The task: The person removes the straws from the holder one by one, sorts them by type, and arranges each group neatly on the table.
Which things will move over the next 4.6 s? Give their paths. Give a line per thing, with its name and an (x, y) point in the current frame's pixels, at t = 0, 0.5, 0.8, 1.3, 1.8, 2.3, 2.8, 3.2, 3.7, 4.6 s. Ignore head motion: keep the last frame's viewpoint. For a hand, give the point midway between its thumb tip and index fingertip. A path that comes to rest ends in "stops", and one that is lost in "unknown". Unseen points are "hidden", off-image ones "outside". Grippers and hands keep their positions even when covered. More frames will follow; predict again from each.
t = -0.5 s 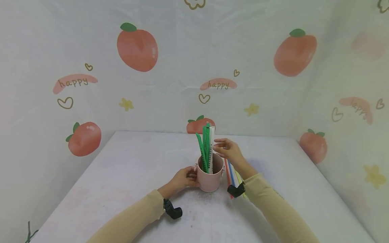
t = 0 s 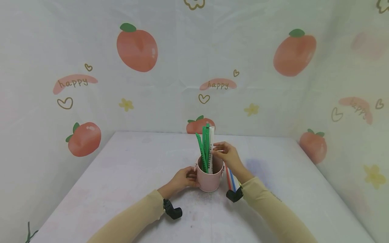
white paper-wrapped straw: (211, 150) (211, 150) (211, 150) (211, 150) (213, 151) (218, 149) (223, 145) (232, 139) (242, 134) (248, 147)
right hand: (211, 149) (210, 151) (210, 151) (209, 152) (212, 153) (217, 151) (224, 141) (235, 131) (246, 124) (248, 138)

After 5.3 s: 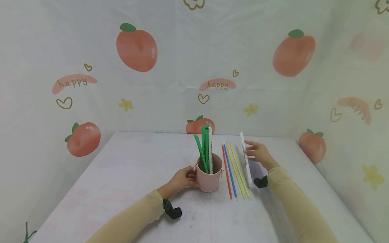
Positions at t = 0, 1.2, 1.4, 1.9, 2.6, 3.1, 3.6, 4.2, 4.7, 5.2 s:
white paper-wrapped straw: (246, 159) (243, 168) stops
right hand: (244, 147) (239, 159) (239, 159) (239, 160) (239, 162) (240, 162) (240, 162) (240, 162) (240, 155) (234, 139)

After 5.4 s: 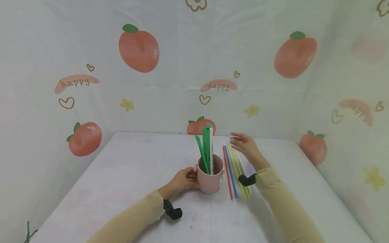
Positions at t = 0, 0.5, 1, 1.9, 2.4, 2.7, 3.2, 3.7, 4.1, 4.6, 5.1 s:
white paper-wrapped straw: (211, 151) (211, 151) (211, 151) (212, 151) (213, 150) (215, 149) (220, 145) (226, 139) (232, 131) (239, 132) (245, 142)
right hand: (230, 138) (216, 142) (211, 149) (210, 151) (212, 150) (214, 148) (220, 141) (227, 132) (234, 123) (240, 123) (246, 133)

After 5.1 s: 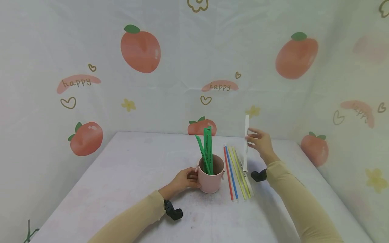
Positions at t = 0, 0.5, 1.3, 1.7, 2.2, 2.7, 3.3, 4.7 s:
white paper-wrapped straw: (246, 143) (251, 156) (249, 168) (248, 170) stops
right hand: (247, 133) (249, 147) (246, 160) (245, 162) stops

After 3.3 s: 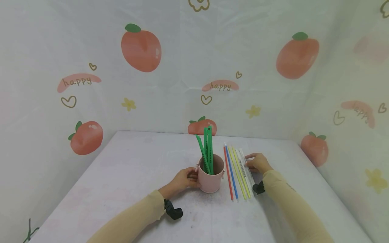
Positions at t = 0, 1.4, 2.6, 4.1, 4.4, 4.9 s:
right hand: (245, 163) (246, 164) (245, 156) (212, 145) (210, 148) (209, 151)

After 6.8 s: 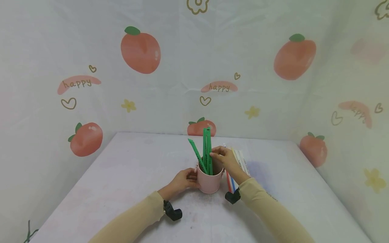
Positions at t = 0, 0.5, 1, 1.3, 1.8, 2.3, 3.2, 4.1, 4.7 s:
green wrapped straw: (210, 151) (210, 151) (213, 149) (217, 146) (222, 140) (231, 132) (245, 141) (251, 162) (252, 169)
right hand: (209, 154) (209, 154) (212, 151) (216, 146) (223, 138) (232, 125) (246, 131) (247, 153) (250, 160)

